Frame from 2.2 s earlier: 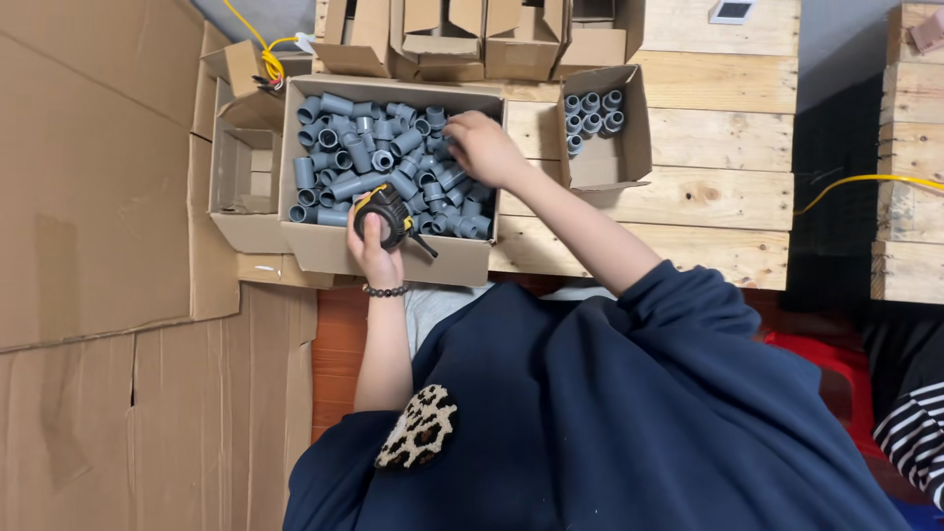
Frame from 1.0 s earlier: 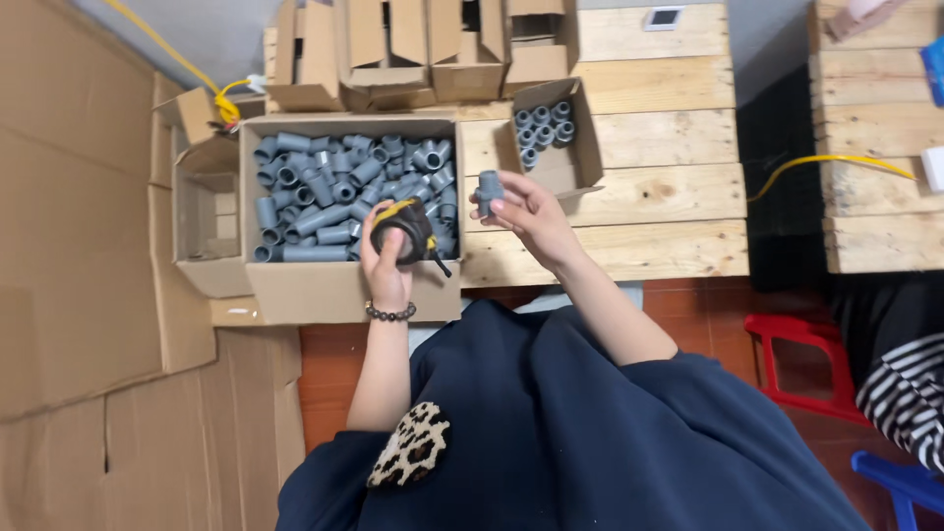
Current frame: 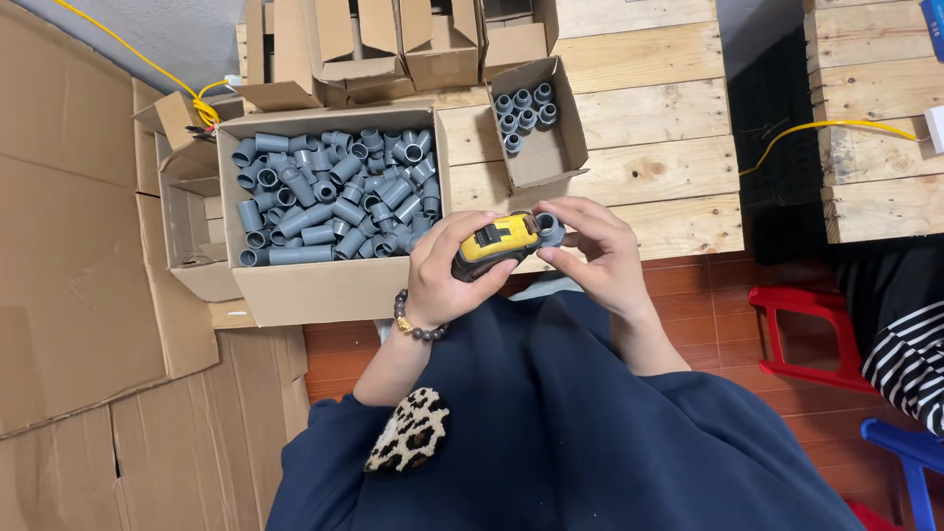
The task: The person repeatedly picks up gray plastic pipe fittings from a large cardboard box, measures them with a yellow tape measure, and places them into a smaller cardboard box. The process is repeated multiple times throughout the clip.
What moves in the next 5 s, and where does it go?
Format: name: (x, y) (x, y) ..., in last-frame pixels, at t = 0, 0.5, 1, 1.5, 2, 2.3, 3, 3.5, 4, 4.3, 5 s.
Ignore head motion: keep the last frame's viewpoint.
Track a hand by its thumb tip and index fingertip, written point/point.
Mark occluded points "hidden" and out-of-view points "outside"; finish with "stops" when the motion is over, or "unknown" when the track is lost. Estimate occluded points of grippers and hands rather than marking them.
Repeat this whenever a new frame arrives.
yellow and black tape measure: (494, 245) (496, 248) (499, 261) (497, 258) (518, 255) (532, 254) (539, 263) (526, 268) (523, 273) (513, 270) (515, 262)
gray threaded pipe fitting: (549, 229) (554, 231) (556, 245) (552, 235) (577, 219) (606, 207) (598, 223) (566, 226) (574, 221) (563, 216) (563, 221)
left hand: (520, 258)/(496, 215) (511, 261)/(504, 218) (512, 270)/(513, 231) (513, 264)/(509, 223) (533, 259)/(525, 214) (545, 262)/(534, 205) (554, 281)/(571, 247) (542, 280)/(552, 260) (538, 280)/(551, 247) (530, 279)/(540, 242) (530, 269)/(541, 239)
right hand: (540, 252)/(544, 207) (550, 248)/(551, 210) (541, 276)/(533, 222) (538, 238)/(515, 221) (561, 219)/(554, 213) (604, 198)/(595, 188) (574, 222)/(571, 212) (533, 243)/(538, 221) (558, 238)/(559, 207) (552, 232)/(538, 195) (545, 217)/(541, 218)

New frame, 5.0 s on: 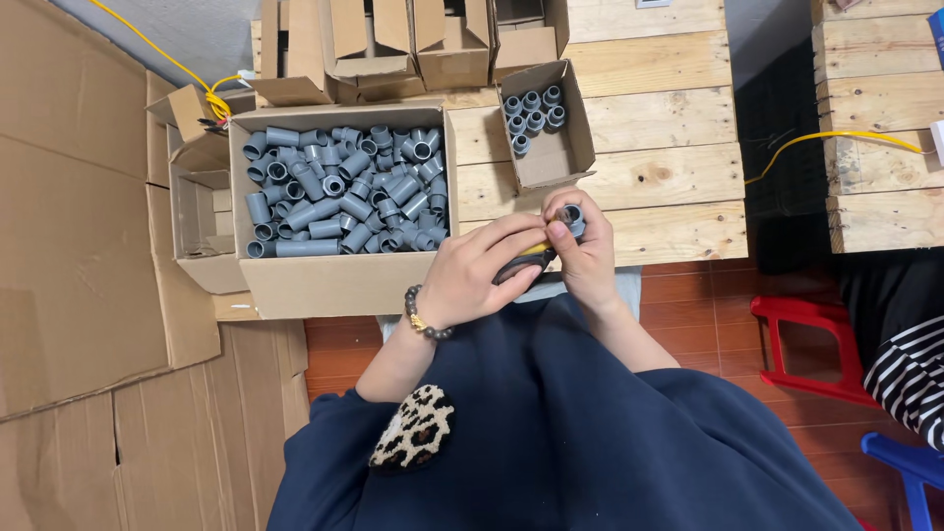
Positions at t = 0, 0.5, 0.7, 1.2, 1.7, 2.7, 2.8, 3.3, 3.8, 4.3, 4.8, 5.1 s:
yellow and black tape measure: (522, 258) (529, 254) (528, 250) (532, 241) (539, 248) (518, 250) (517, 249) (510, 244) (487, 232) (495, 235) stops
gray threaded pipe fitting: (571, 220) (582, 223) (580, 218) (589, 214) (582, 204) (587, 226) (587, 226) (575, 232) (563, 226) (563, 221) stops
left hand: (537, 266)/(548, 236) (545, 264)/(560, 240) (543, 261)/(558, 236) (547, 254)/(562, 224) (545, 259)/(545, 223) (537, 260)/(530, 218) (535, 260)/(528, 217) (533, 257)/(520, 217) (505, 241)/(484, 204) (516, 250)/(492, 206) (513, 247)/(488, 204) (516, 247)/(499, 205)
right hand: (553, 215)/(548, 216) (554, 208)/(563, 220) (557, 208)/(559, 214) (576, 200)/(571, 212) (608, 191)/(598, 189) (547, 209)/(557, 220) (544, 213)/(554, 224) (541, 218)/(552, 218) (542, 242)/(553, 213) (556, 229)/(552, 209) (541, 229)/(533, 202) (552, 227)/(543, 201)

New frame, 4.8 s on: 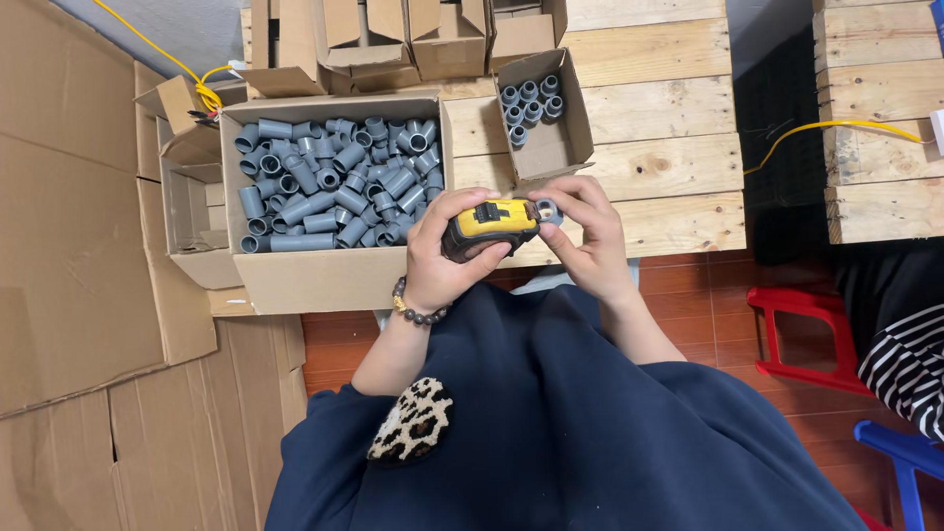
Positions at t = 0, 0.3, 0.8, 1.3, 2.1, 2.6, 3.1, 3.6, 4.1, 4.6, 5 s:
yellow and black tape measure: (491, 227) (497, 229) (510, 228) (509, 228) (542, 241) (526, 237) (524, 235) (517, 237) (524, 233) (534, 241) (541, 244)
gray threaded pipe fitting: (547, 212) (554, 212) (565, 199) (564, 197) (604, 187) (584, 184) (570, 192) (565, 199) (599, 182) (593, 190) (594, 193)
left hand: (510, 241)/(485, 197) (513, 241)/(496, 198) (523, 241)/(518, 195) (528, 236)/(523, 194) (541, 261)/(568, 236) (528, 257)/(547, 233) (531, 256)/(545, 238) (524, 253)/(535, 243) (533, 240)/(544, 208) (556, 248)/(541, 216) (561, 244)/(550, 218)
right hand: (538, 222)/(530, 195) (550, 221)/(541, 194) (569, 204)/(546, 185) (539, 211)/(547, 180) (581, 186)/(598, 173) (560, 195)/(573, 166) (548, 205)/(555, 171) (529, 193)/(546, 196) (588, 171)/(576, 179) (610, 182)/(590, 189) (613, 183)/(593, 189)

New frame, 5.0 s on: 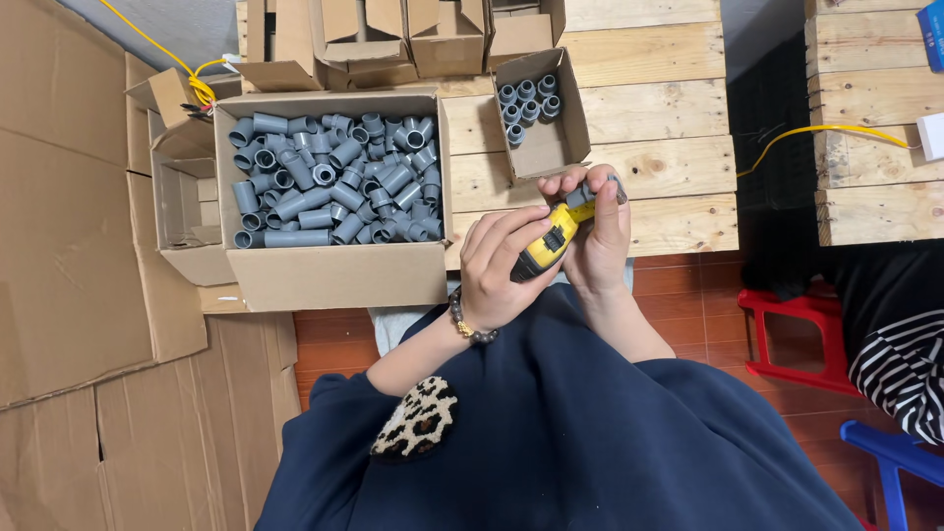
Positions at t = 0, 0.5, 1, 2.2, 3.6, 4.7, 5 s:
yellow and black tape measure: (543, 243) (534, 237) (536, 238) (527, 243) (371, 202) (349, 196) (349, 195)
gray threaded pipe fitting: (594, 193) (596, 188) (594, 189) (579, 191) (594, 181) (539, 125) (535, 128)
left hand: (562, 244)/(552, 218) (550, 241)/(547, 211) (551, 241)/(548, 212) (546, 243)/(530, 224) (368, 192)/(355, 180) (322, 192)/(342, 182) (324, 190)/(340, 181)
right hand: (614, 183)/(593, 190) (598, 179)/(581, 189) (604, 175)/(581, 186) (614, 182)/(590, 139) (586, 181)/(593, 164) (553, 131)/(547, 125) (553, 132)/(549, 132)

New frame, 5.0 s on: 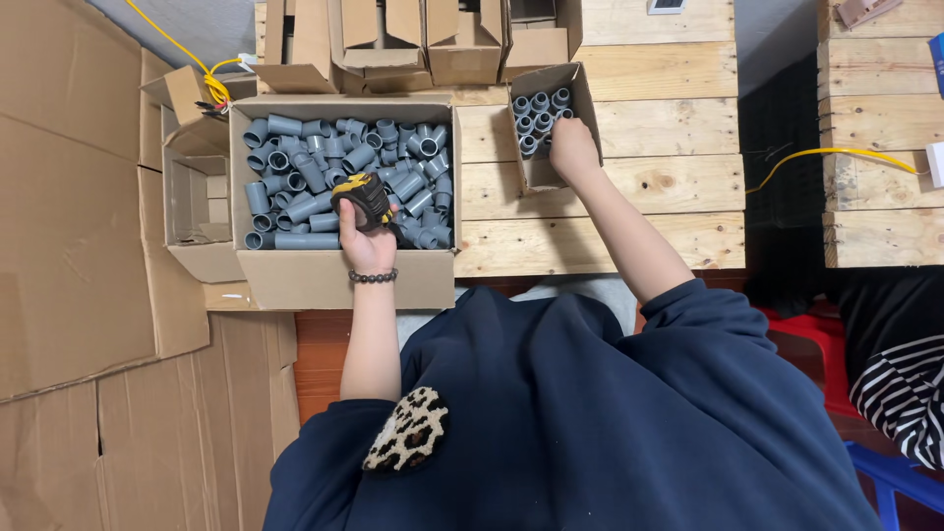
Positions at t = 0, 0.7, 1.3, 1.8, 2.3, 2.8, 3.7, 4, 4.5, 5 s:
yellow and black tape measure: (363, 201) (364, 201) (359, 210) (359, 207) (362, 208) (364, 206) (497, 198) (506, 213) (510, 230) (516, 239)
gray threaded pipe fitting: hidden hidden hidden hidden (420, 140) (515, 197) (565, 200) (564, 210) (564, 224) (575, 217)
left hand: (339, 195)/(355, 186) (339, 193)/(355, 186) (331, 207)/(349, 195) (333, 201)/(349, 189) (338, 201)/(355, 189) (340, 197)/(357, 187) (502, 208)/(470, 171) (519, 226)/(484, 188) (524, 247)/(492, 207) (525, 254)/(503, 216)
right hand: (565, 145)/(561, 144) (553, 152)/(560, 139) (485, 140)/(480, 129) (397, 155)/(378, 117) (417, 152)/(425, 127) (531, 209)/(505, 179) (560, 222)/(565, 178) (554, 230)/(559, 188) (559, 236)/(557, 208) (577, 222)/(560, 198)

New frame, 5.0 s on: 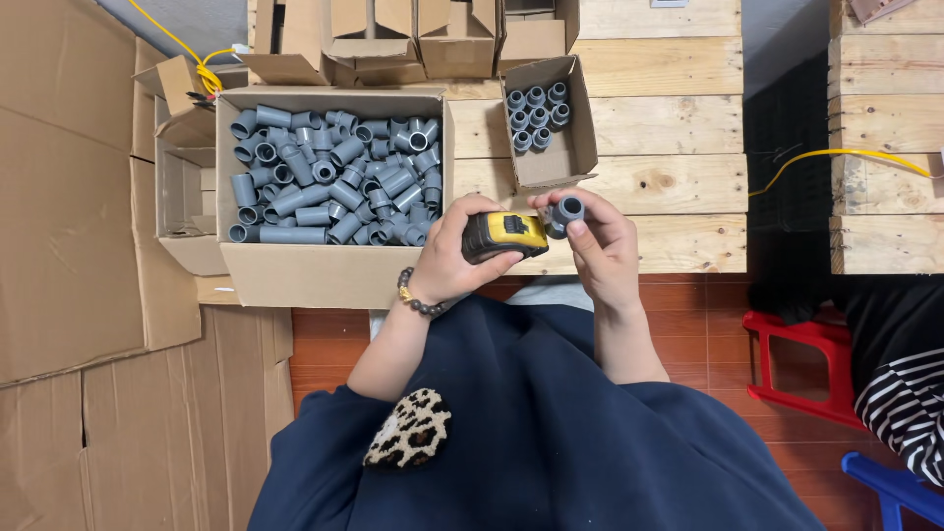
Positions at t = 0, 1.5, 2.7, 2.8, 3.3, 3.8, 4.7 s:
yellow and black tape measure: (503, 236) (504, 252) (502, 248) (501, 248) (499, 247) (502, 245) (516, 252)
left hand: (512, 252)/(490, 212) (514, 272)/(539, 250) (514, 259)/(530, 246) (513, 258)/(528, 244) (509, 254)/(528, 243) (512, 254)/(519, 248) (538, 263)/(519, 233)
right hand: (567, 219)/(550, 194) (567, 213)/(551, 191) (543, 225)/(548, 185) (541, 226)/(547, 184) (545, 223)/(550, 172) (522, 214)/(541, 177) (585, 208)/(578, 190)

